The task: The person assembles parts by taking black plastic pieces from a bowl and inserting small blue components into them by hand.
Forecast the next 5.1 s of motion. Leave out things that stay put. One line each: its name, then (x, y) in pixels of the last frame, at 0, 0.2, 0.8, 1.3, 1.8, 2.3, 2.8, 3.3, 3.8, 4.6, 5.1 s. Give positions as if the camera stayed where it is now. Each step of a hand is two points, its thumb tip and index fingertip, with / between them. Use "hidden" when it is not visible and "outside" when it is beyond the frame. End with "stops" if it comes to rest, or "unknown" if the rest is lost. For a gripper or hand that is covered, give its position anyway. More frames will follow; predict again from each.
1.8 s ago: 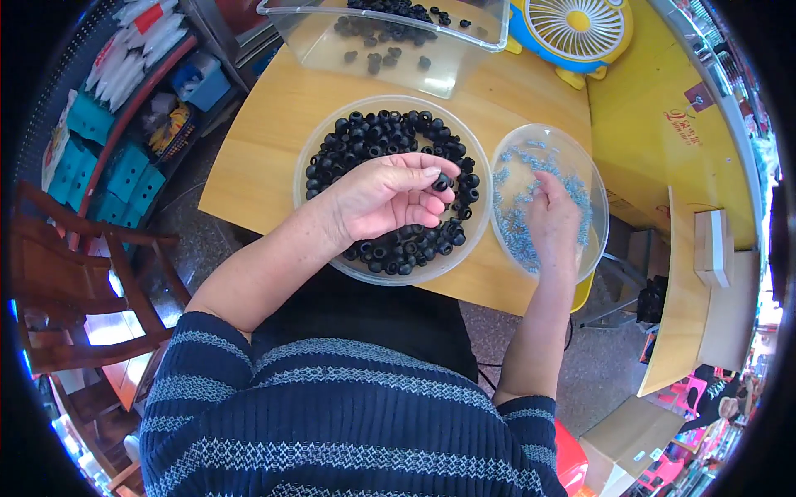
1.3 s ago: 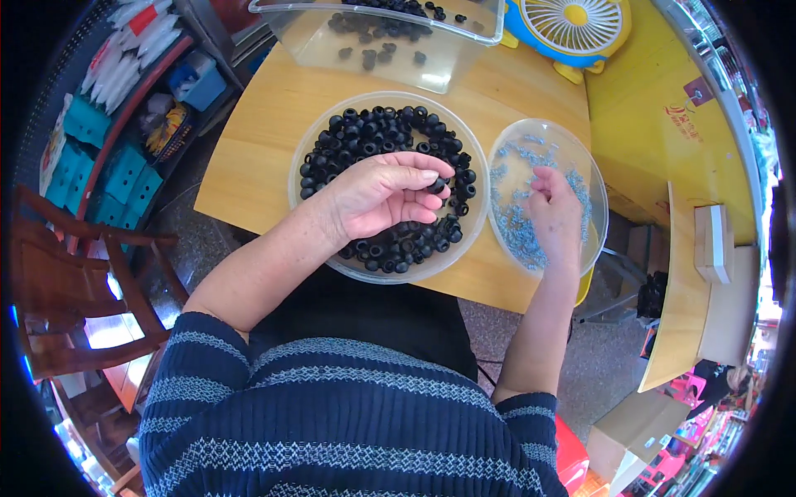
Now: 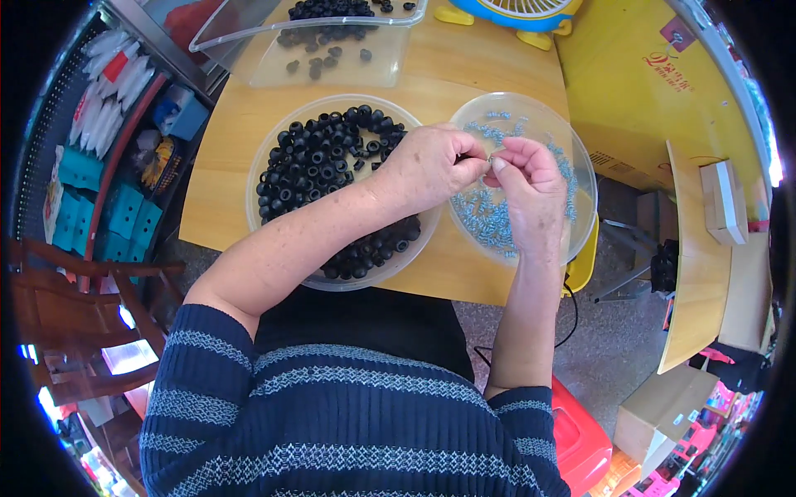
black plastic piece: (461, 158) hidden hidden hidden hidden hidden hidden hidden (454, 176) (450, 183) (447, 168)
small blue metal springs: (489, 163) (487, 161) (486, 157) (485, 158) (483, 158) (477, 161) (477, 164) (478, 166) (474, 164) (472, 173) (479, 179)
left hand: (487, 163)/(484, 157) (486, 158)/(480, 158) (483, 151)/(477, 153) (481, 151)/(477, 153) (482, 148)/(477, 153) (471, 157)/(467, 158) (474, 152)/(470, 155) (479, 159)/(471, 165) (475, 157)/(471, 163) (471, 169)/(463, 176) (474, 175)/(466, 175)
right hand: (505, 157)/(507, 140) (501, 160)/(505, 142) (501, 156)/(504, 146) (496, 159)/(496, 147) (496, 164)/(500, 148) (491, 164)/(489, 149) (489, 169)/(494, 148) (496, 172)/(499, 151) (487, 177)/(487, 165) (490, 180)/(488, 168) (492, 177)/(490, 172)

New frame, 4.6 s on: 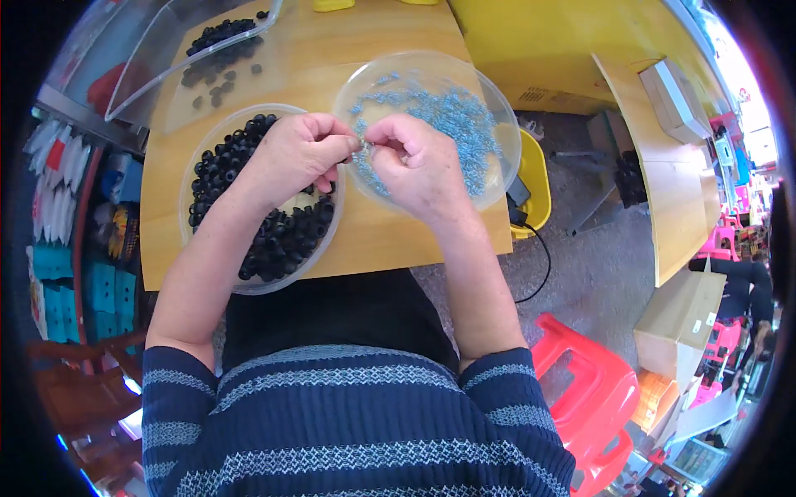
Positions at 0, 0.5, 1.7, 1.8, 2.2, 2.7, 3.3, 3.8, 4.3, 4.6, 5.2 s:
black plastic piece: (346, 159) (338, 146) (348, 151) (341, 146) (345, 146) (351, 145) (358, 145) (356, 140) (372, 139) (381, 139) (399, 140)
small blue metal springs: (364, 143) (374, 145) (366, 132) (360, 129) (371, 126) (375, 126) (376, 125) (378, 119) (379, 136) (396, 141) (429, 125)
left hand: (360, 138)/(358, 148) (364, 144)/(360, 146) (369, 131)/(367, 141) (359, 129)/(358, 138) (365, 125)/(362, 132) (374, 131)/(371, 137) (376, 120)/(371, 135) (375, 114)/(371, 132) (382, 140)/(373, 150) (394, 143)/(386, 151) (418, 126)/(409, 134)
right hand: (384, 143)/(378, 132) (386, 140)/(384, 136) (392, 134)/(394, 129) (382, 133)/(385, 124) (390, 126)/(389, 119) (398, 121)/(396, 117) (397, 126)/(393, 129) (398, 131)/(398, 129) (395, 142)/(394, 147) (409, 141)/(412, 139) (449, 132)/(451, 127)

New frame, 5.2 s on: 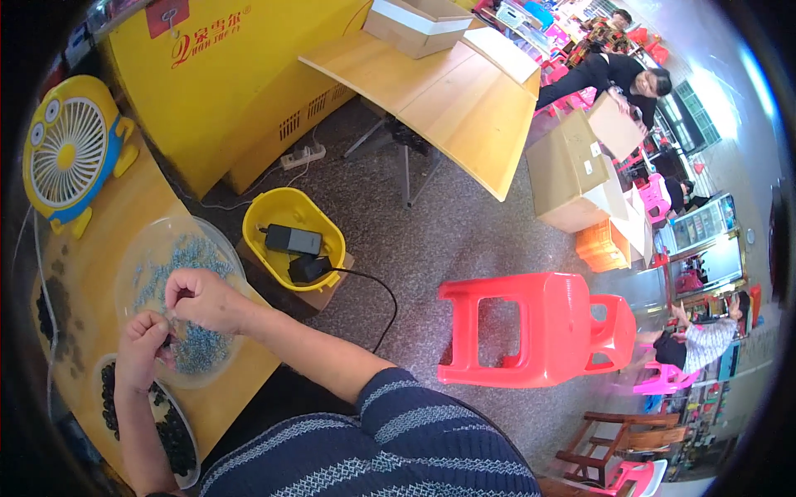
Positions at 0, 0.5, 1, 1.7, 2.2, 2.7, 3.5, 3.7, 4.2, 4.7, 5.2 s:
small blue metal springs: (169, 316) (169, 320) (170, 323) hidden hidden (167, 319) (164, 329) (164, 332) (165, 353) hidden hidden
left hand: (167, 320)/(169, 328) (171, 316)/(172, 318) (174, 324)/(177, 328) (179, 333)/(181, 329) (182, 327)/(186, 322) (171, 321)/(175, 320) (164, 331)/(168, 333) (160, 334)/(162, 334) (166, 354)/(168, 354) (160, 356)/(162, 353) (144, 359)/(147, 345)
right hand: (181, 311)/(178, 307) (186, 307)/(187, 305) (179, 316)/(179, 319) (192, 306)/(188, 302) (190, 308)/(184, 301) (185, 323)/(180, 314) (178, 333)/(173, 323) (175, 327)/(170, 319) (170, 345)/(170, 341) (167, 335)/(167, 331) (369, 412)/(341, 428)

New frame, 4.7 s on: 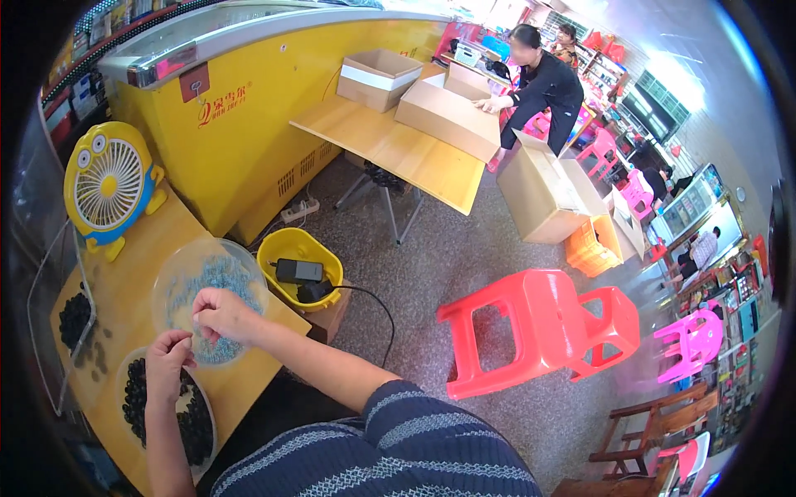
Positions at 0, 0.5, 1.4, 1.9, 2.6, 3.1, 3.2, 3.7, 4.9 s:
black plastic piece: hidden hidden (160, 357) (131, 366) (139, 389) (128, 370) (132, 361) (158, 344) (176, 314)
left hand: (191, 339)/(192, 338) (176, 341)/(179, 332) (153, 355)/(156, 347) (126, 373)/(127, 359) (135, 389)/(137, 374) (127, 370)/(128, 355) (129, 363)/(129, 347) (150, 337)/(154, 329) (168, 305)/(173, 308)
right hand: (201, 316)/(201, 313) (327, 239)/(313, 236) (160, 347)/(162, 344) (173, 299)/(172, 297) (345, 164)/(344, 169) (479, 143)/(469, 147) (469, 139)/(462, 142) (405, 147)/(412, 141) (403, 111)/(422, 98)

